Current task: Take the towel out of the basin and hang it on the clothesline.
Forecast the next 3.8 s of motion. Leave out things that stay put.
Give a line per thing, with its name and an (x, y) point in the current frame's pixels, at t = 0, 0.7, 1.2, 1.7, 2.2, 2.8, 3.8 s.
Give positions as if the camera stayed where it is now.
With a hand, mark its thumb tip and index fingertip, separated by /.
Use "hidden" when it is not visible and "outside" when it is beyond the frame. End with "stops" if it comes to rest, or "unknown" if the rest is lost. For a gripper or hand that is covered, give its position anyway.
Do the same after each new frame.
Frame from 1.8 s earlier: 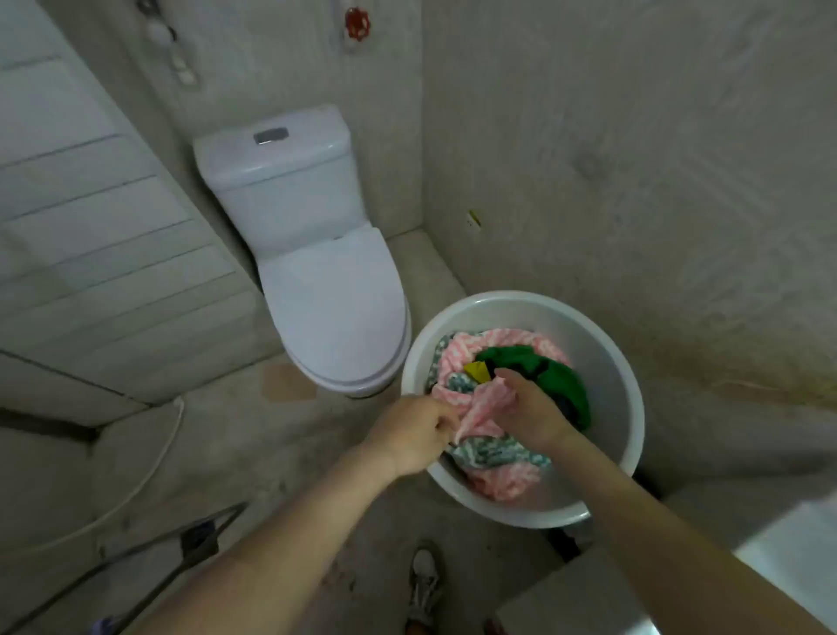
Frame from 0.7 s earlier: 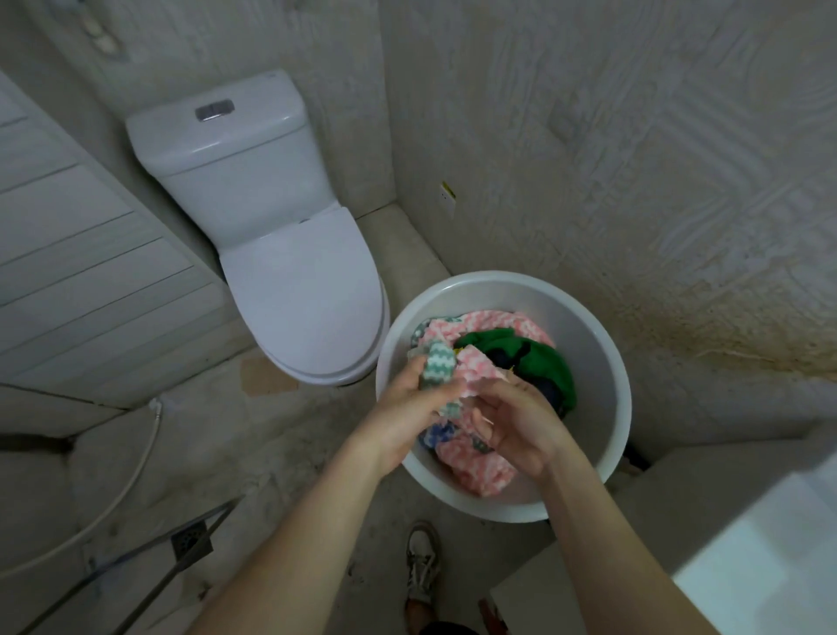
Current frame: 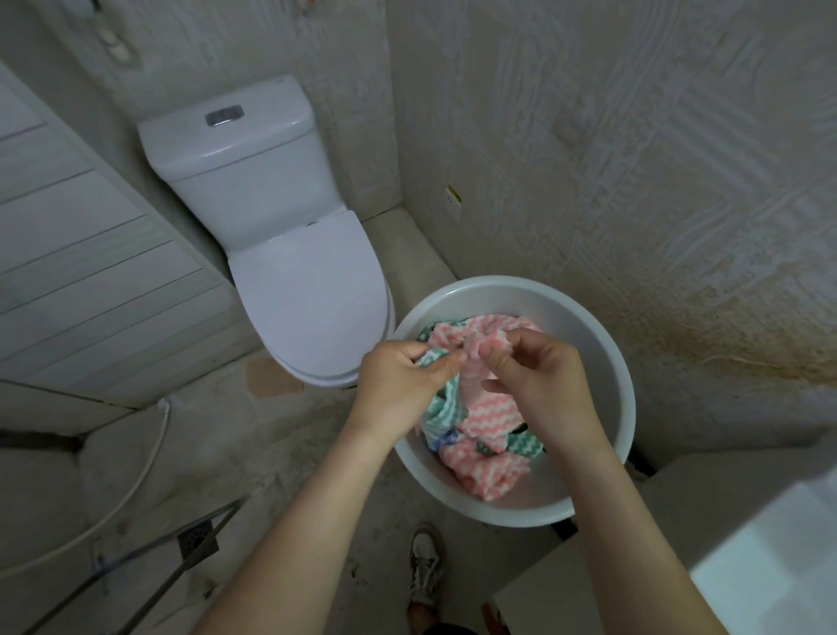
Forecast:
green and white zigzag cloth: (443, 399) (328, 473) outside outside hidden outside outside
pink and white zigzag cloth: (488, 393) (394, 423) (106, 580) outside outside outside outside
left hand: (465, 352)/(429, 383) (381, 388)/(379, 389) (4, 468)/(7, 461) outside unknown
right hand: (479, 341)/(479, 360) (353, 379)/(383, 372) outside/(6, 432) outside outside outside outside

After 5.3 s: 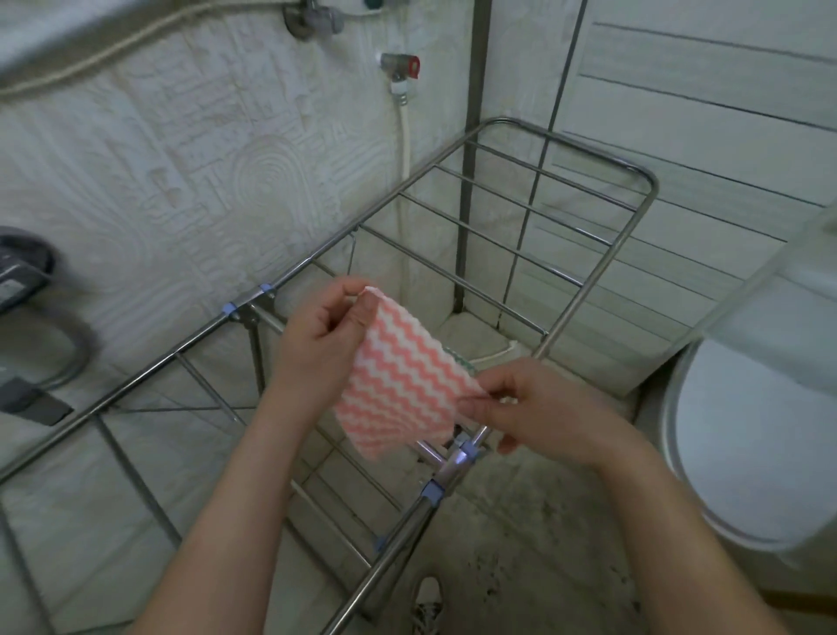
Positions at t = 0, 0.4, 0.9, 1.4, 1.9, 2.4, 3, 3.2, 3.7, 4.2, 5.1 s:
pink and white zigzag cloth: (396, 380) (371, 419) (409, 418) (394, 425) (391, 424) (408, 438) (364, 415) stops
left hand: (373, 294)/(387, 298) (334, 332)/(341, 337) (374, 333)/(371, 333) (347, 377)/(341, 376) (340, 380)/(340, 375) (405, 421)/(379, 381) (533, 407)/(539, 405) (673, 460)/(686, 459) outside outside outside
right hand: (454, 400)/(455, 417) (418, 411)/(406, 413) (457, 395)/(445, 397) (422, 444)/(429, 448) (432, 433)/(444, 444) (421, 440)/(430, 445) (589, 443)/(578, 436) (744, 487)/(730, 483) outside outside outside

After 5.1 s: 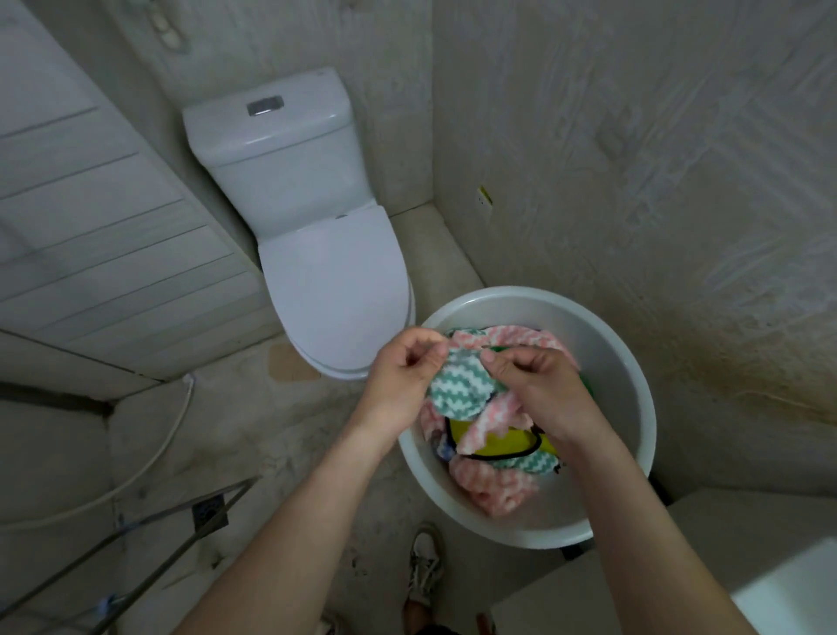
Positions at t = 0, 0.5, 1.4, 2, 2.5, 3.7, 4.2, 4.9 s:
green and white zigzag cloth: (460, 382) (358, 387) outside outside outside outside outside outside
pink and white zigzag cloth: (494, 419) (403, 425) outside outside outside outside outside outside
left hand: (446, 343)/(449, 348) (337, 348)/(356, 342) outside outside outside outside outside outside
right hand: (479, 351)/(501, 389) (346, 324)/(406, 361) outside outside outside outside outside outside

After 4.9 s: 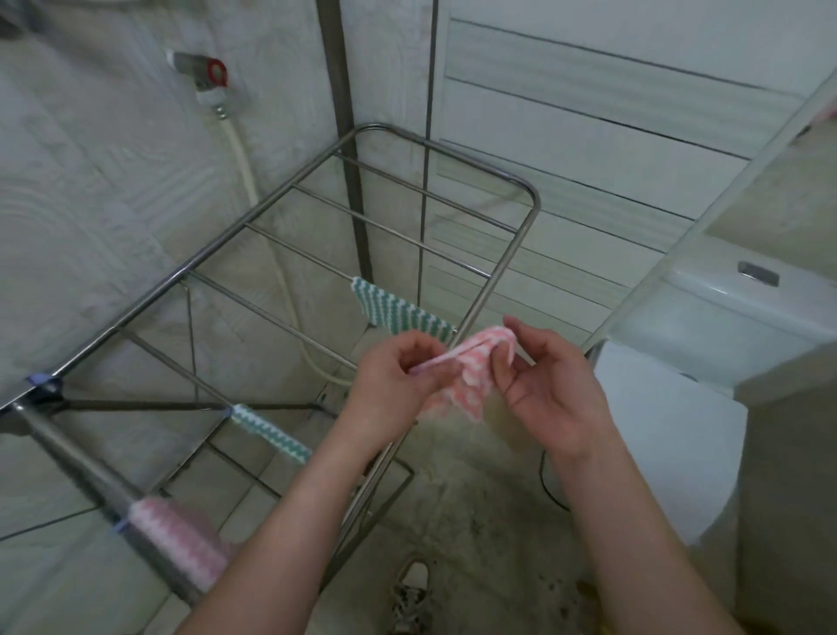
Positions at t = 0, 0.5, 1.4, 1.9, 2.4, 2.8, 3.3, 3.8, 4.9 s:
pink and white zigzag cloth: (468, 369) (476, 548) outside (328, 371) (341, 378) (369, 350) (351, 377) (354, 375) (366, 387)
left hand: (458, 370)/(451, 364) (490, 455)/(436, 508) (432, 589)/(435, 511) (280, 371)/(286, 341) (300, 308)/(304, 319) (323, 284)/(323, 290) (296, 329)/(291, 330) (309, 339)/(302, 334) (363, 348)/(371, 342)
right hand: (509, 329)/(502, 324) (483, 494)/(472, 469) (441, 537)/(430, 569) (399, 374)/(403, 383) (408, 356)/(406, 359) (420, 337)/(427, 340) (390, 370)/(394, 368) (404, 376)/(402, 385) (453, 395)/(447, 391)

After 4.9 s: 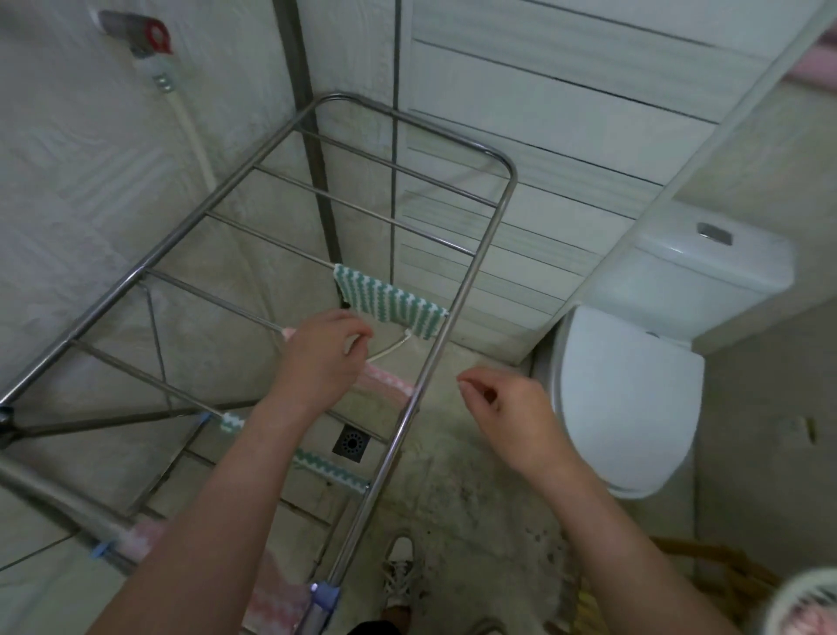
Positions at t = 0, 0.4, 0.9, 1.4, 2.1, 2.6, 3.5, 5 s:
pink and white zigzag cloth: hidden hidden hidden outside outside outside outside (493, 220)
solid green towel: hidden outside outside outside outside outside outside (599, 215)
yellow cloth with black trim: hidden outside outside outside outside outside outside (773, 281)
left hand: (361, 340)/(368, 333) (581, 413)/(580, 415) outside outside/(804, 620) outside outside outside (504, 88)/(493, 144)
right hand: (461, 381)/(453, 377) (653, 459)/(638, 460) outside outside outside outside outside (722, 183)/(745, 193)

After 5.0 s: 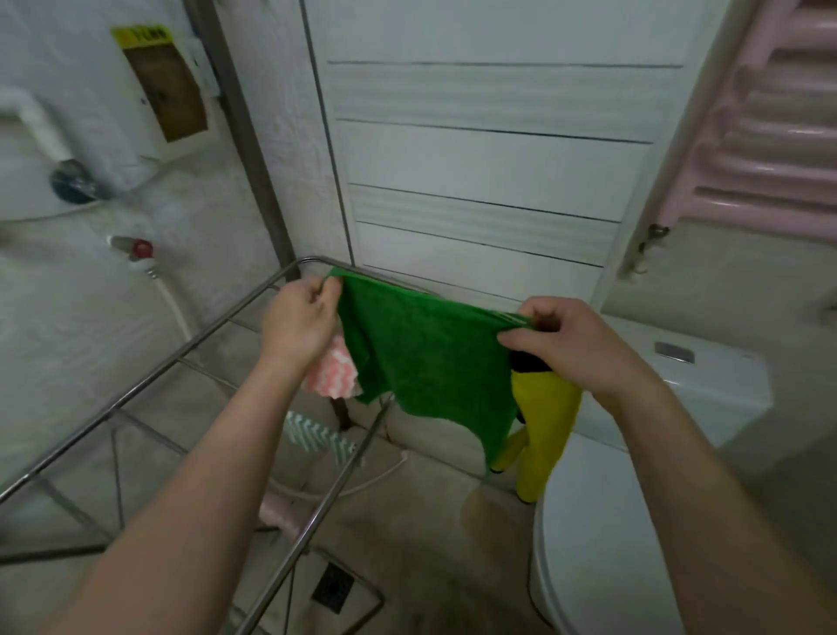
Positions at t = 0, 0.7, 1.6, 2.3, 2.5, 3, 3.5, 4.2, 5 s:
pink and white zigzag cloth: (332, 371) (266, 332) (307, 332) (282, 370) (280, 374) (275, 386) (291, 358) (334, 413) (292, 379)
solid green towel: (432, 360) (339, 325) (363, 338) (343, 364) (343, 368) (341, 365) (343, 362) (367, 365) (347, 369)
yellow cloth with black trim: (543, 422) (426, 357) (437, 363) (410, 404) (418, 401) (404, 409) (406, 402) (398, 393) (394, 398)
left hand: (333, 276)/(323, 315) (265, 280)/(264, 285) (309, 290)/(309, 289) (295, 332)/(283, 345) (292, 338)/(284, 347) (295, 348)/(285, 353) (308, 318)/(302, 322) (375, 374)/(376, 378) (308, 343)/(306, 347)
right hand: (496, 337)/(510, 345) (386, 300)/(389, 318) (413, 322)/(414, 339) (380, 375)/(384, 372) (381, 379)/(388, 378) (381, 374)/(384, 375) (383, 384)/(389, 381) (383, 360)/(383, 348) (375, 363)/(382, 354)

